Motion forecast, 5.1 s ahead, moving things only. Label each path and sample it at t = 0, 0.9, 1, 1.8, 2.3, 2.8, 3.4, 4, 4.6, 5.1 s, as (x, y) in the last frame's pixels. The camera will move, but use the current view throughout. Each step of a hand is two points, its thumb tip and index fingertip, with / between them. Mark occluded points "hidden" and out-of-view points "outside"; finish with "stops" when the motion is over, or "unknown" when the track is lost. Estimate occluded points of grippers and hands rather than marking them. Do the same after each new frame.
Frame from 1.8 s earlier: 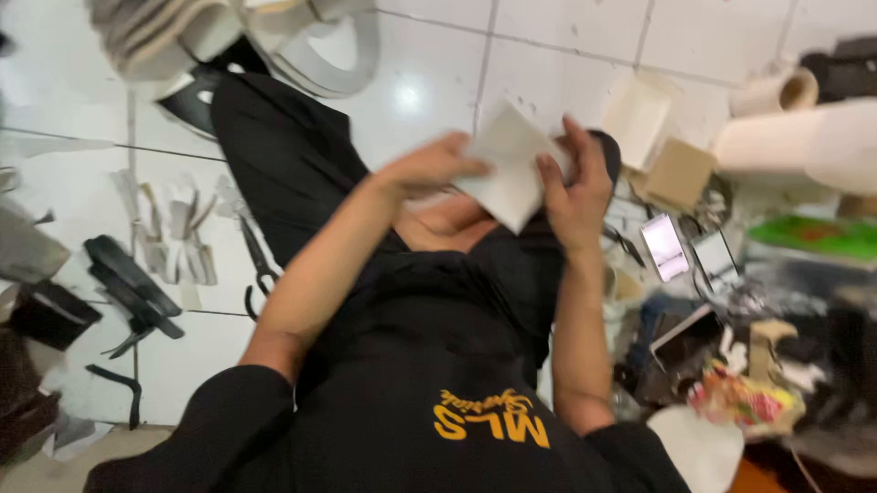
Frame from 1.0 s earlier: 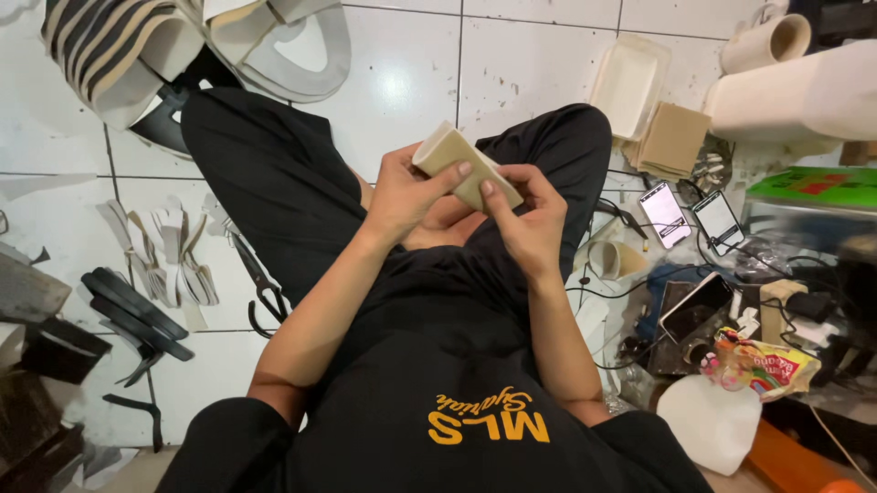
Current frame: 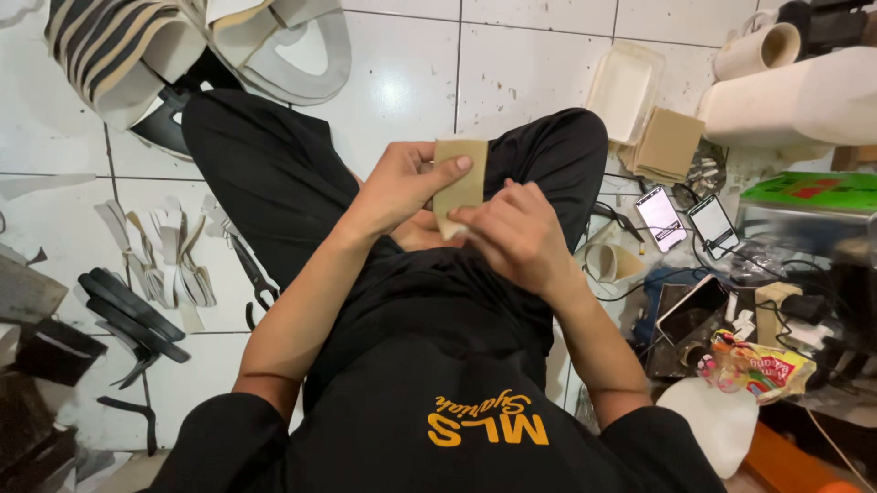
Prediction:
folded beige foam pad: (459, 181) (471, 175) (474, 180) (483, 180) (521, 190) (499, 189) (492, 181) (445, 126) (640, 101) (652, 90)
stack of beige, white and black shoe uppers: (121, 55) (121, 55) (121, 55) (121, 55) (90, 19) (84, 5) (46, 3) (425, 117) (421, 120) (413, 121)
single beige, white and black shoe upper: hidden hidden hidden hidden hidden hidden hidden hidden (384, 112) (341, 73)
left hand: (476, 167)/(472, 171) (478, 190)/(482, 178) (474, 191)/(482, 176) (388, 98)/(393, 88) (64, 2)/(111, 21) (146, 69)/(111, 25) (22, 30)/(45, 23) (401, 111)/(413, 110) (360, 71)/(352, 87) (268, 65)/(294, 52)
right hand: (462, 233)/(452, 221) (473, 218)/(473, 208) (476, 217)/(471, 205) (488, 201)/(483, 166) (518, 202)/(529, 187) (495, 199)/(506, 185) (488, 195)/(503, 178) (435, 145)/(439, 118) (628, 102)/(649, 97) (647, 84)/(665, 84)

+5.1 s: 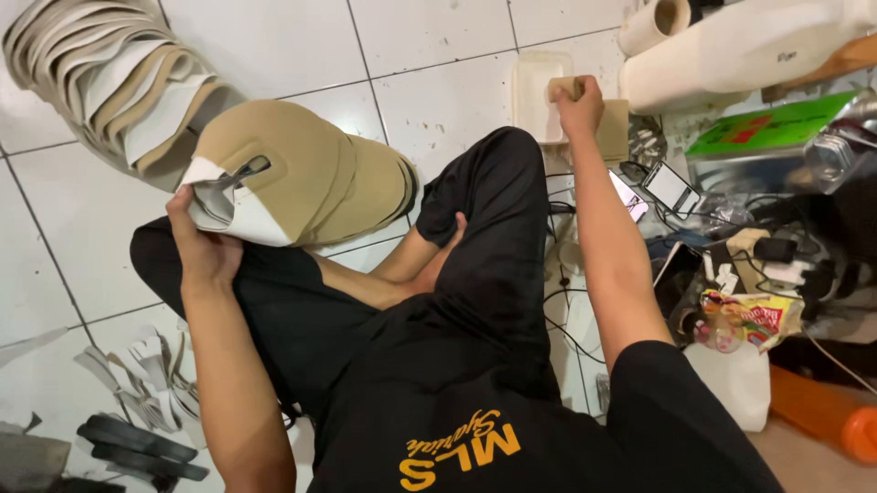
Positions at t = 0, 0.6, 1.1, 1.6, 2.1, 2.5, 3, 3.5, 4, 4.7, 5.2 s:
folded beige foam pad: (565, 89) (539, 61) (502, 46) (482, 67) (487, 66) (475, 75) (482, 79) (484, 79) (494, 72) (401, 94) (388, 136)
single beige, white and black shoe upper: (260, 175) (218, 179) (233, 188) (253, 211) (176, 169) (271, 129) (281, 105) (293, 105) (336, 126) (320, 126) (317, 139)
white plastic tray: (541, 96) (514, 84) (483, 74) (471, 78) (463, 82) stops
left hand: (186, 194)/(209, 171) (160, 230)/(175, 201) (199, 236)/(181, 212) (236, 229)/(181, 214) (76, 241)/(141, 179) (261, 141)/(282, 122) (282, 113)/(290, 85) (276, 108)/(275, 82) (329, 117)/(331, 109) (366, 163)/(363, 137) (341, 157)/(350, 136)
right hand: (558, 86)/(575, 80) (530, 60)/(543, 52) (490, 45)/(504, 34) (478, 71)/(483, 60) (476, 70)/(491, 61) (469, 85)/(485, 72) (473, 85)/(491, 75) (472, 89)/(488, 78) (479, 72)/(495, 67) (400, 112)/(404, 107) (389, 162)/(385, 140)

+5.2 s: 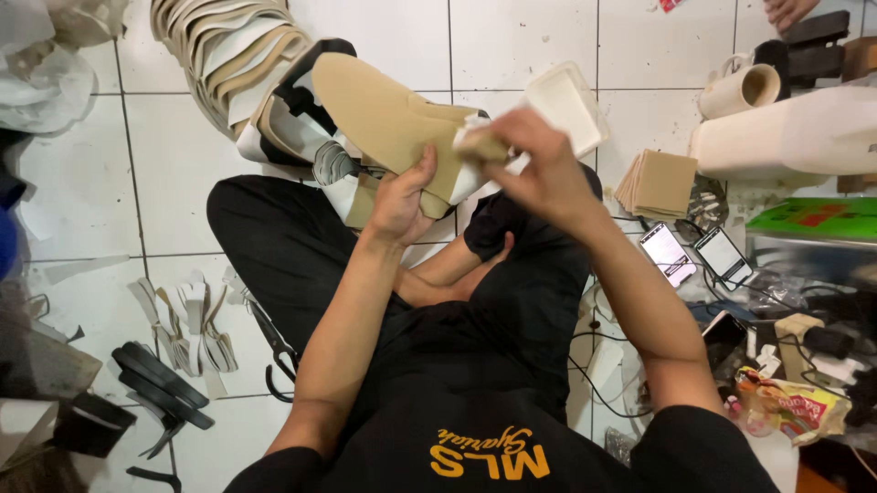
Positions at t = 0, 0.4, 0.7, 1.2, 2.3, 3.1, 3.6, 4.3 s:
folded beige foam pad: (481, 144) (462, 199) (472, 171) (509, 112) (517, 112) (578, 97) (568, 109) (570, 118)
single beige, white and black shoe upper: (408, 134) (406, 139) (404, 138) (415, 144) (409, 144) (430, 145) (436, 133) (461, 124)
left hand: (426, 154)/(438, 138) (421, 147)/(437, 138) (427, 153)/(441, 142) (430, 181)/(436, 153) (431, 178)/(433, 158) (384, 159)/(410, 127) (447, 167)/(445, 133) (454, 128)/(468, 120)
right hand: (475, 167)/(477, 146) (460, 213)/(453, 196) (472, 184)/(478, 169) (498, 133)/(504, 114) (501, 130)/(507, 118) (564, 98)/(575, 95) (554, 114)/(568, 106) (551, 130)/(563, 119)

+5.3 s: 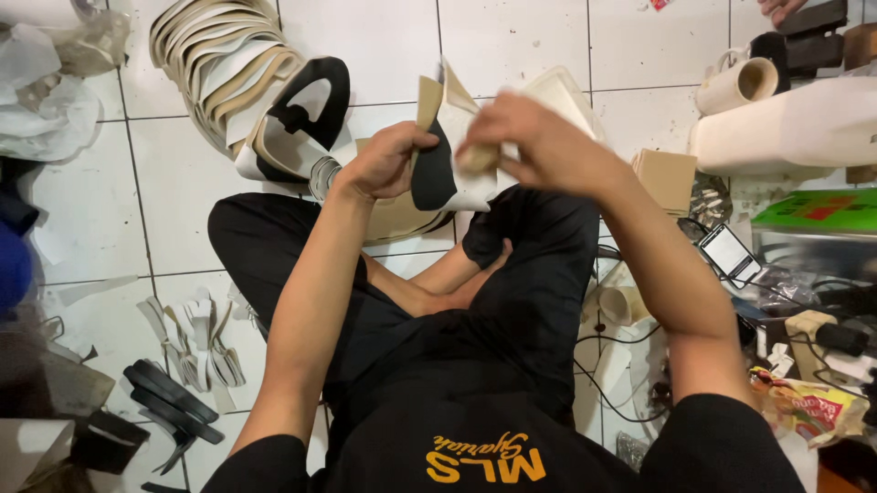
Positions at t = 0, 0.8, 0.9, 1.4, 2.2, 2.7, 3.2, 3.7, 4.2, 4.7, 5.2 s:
folded beige foam pad: (477, 156) (505, 144) (487, 176) (490, 175) (498, 176) (466, 204) (521, 145) (532, 139) (508, 166) (509, 179) (512, 184)
single beige, white and black shoe upper: (447, 144) (444, 139) (444, 134) (435, 137) (430, 141) (426, 140) (440, 154) stops
left hand: (436, 148)/(457, 150) (448, 195)/(458, 169) (451, 206)/(460, 175) (442, 212)/(454, 164) (461, 216)/(447, 149) (466, 224)/(458, 165) (456, 236)/(460, 197) (461, 236)/(453, 168) (466, 203)/(465, 169) (450, 194)/(461, 173) (469, 213)/(472, 209)
right hand: (484, 171)/(463, 159) (498, 162)/(492, 148) (492, 169)/(486, 159) (500, 169)/(480, 166) (497, 179)/(491, 180) (471, 200)/(463, 191) (520, 157)/(517, 152) (512, 156)/(513, 145) (498, 167)/(512, 150) (503, 177)/(509, 169) (499, 182)/(502, 172)

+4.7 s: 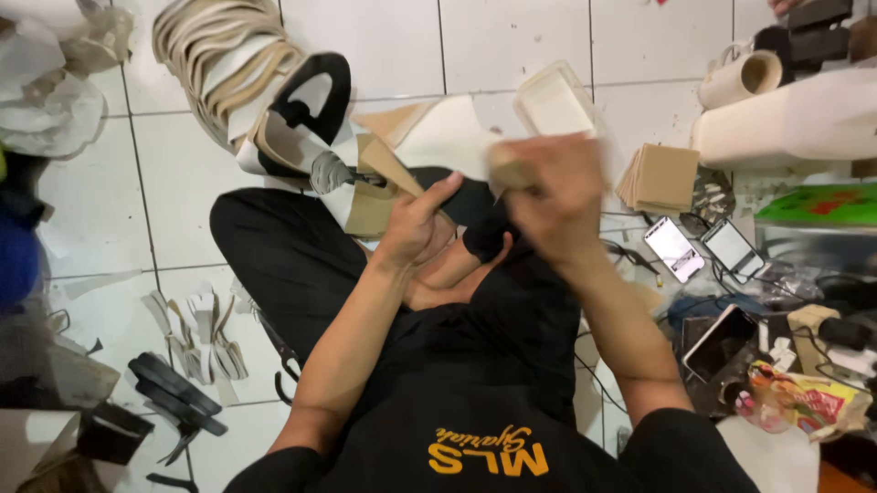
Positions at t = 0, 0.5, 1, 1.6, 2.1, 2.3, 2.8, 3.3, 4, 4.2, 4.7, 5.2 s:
folded beige foam pad: (510, 173) (512, 178) (524, 172) (497, 206) (531, 139) (582, 84) (561, 108) (562, 117) (578, 106) (527, 132) (521, 134) (542, 118)
single beige, white and black shoe upper: (438, 151) (440, 155) (442, 162) (438, 161) (448, 171) (417, 164) (428, 160) (436, 142) (461, 136) (471, 139) (466, 140) (466, 151)
left hand: (452, 190)/(463, 170) (471, 209)/(474, 204) (462, 218)/(468, 195) (446, 232)/(451, 203) (439, 237)/(431, 232) (401, 191)/(415, 164) (429, 177)/(436, 151) (455, 163)/(454, 138) (458, 144)/(475, 129) (466, 153)/(486, 148) (450, 140)/(480, 132) (459, 175)/(482, 163)
right hand: (504, 171)/(509, 163) (500, 176)/(503, 166) (507, 166)/(514, 158) (501, 195)/(503, 192) (526, 157)/(526, 148) (568, 96)/(580, 88) (562, 113)/(562, 113) (548, 132)/(560, 123) (560, 124)/(563, 109) (520, 150)/(510, 130) (525, 145)/(510, 132) (526, 125)/(541, 126)

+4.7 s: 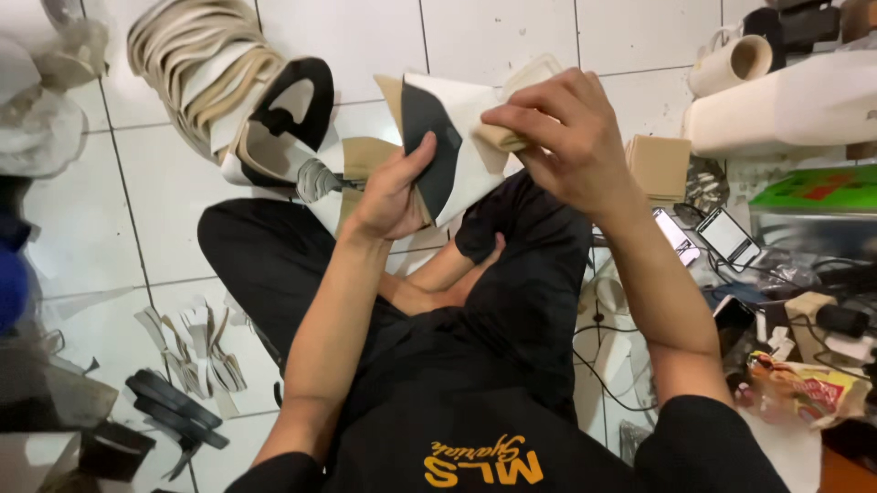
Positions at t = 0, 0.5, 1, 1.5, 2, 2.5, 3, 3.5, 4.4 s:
folded beige foam pad: (500, 136) (519, 119) (484, 166) (493, 173) (515, 119) (494, 141) (466, 183) (559, 79) (546, 116)
single beige, white and black shoe upper: (445, 144) (446, 154) (438, 151) (424, 154) (443, 167) (432, 135) (437, 141) (415, 133) (438, 143)
left hand: (429, 145)/(459, 134) (441, 180)/(464, 165) (409, 134)/(461, 133) (387, 134)/(434, 122) (421, 178)/(460, 161) (464, 208)/(454, 184) (418, 143)/(454, 143) (381, 143)/(415, 118) (385, 115)/(434, 106)
right hand: (505, 147)/(488, 134) (504, 127)/(518, 128) (481, 173)/(477, 165) (485, 189)/(482, 171) (501, 121)/(499, 113) (483, 147)/(485, 135) (473, 166)/(482, 161) (545, 84)/(560, 81) (533, 134)/(544, 123)

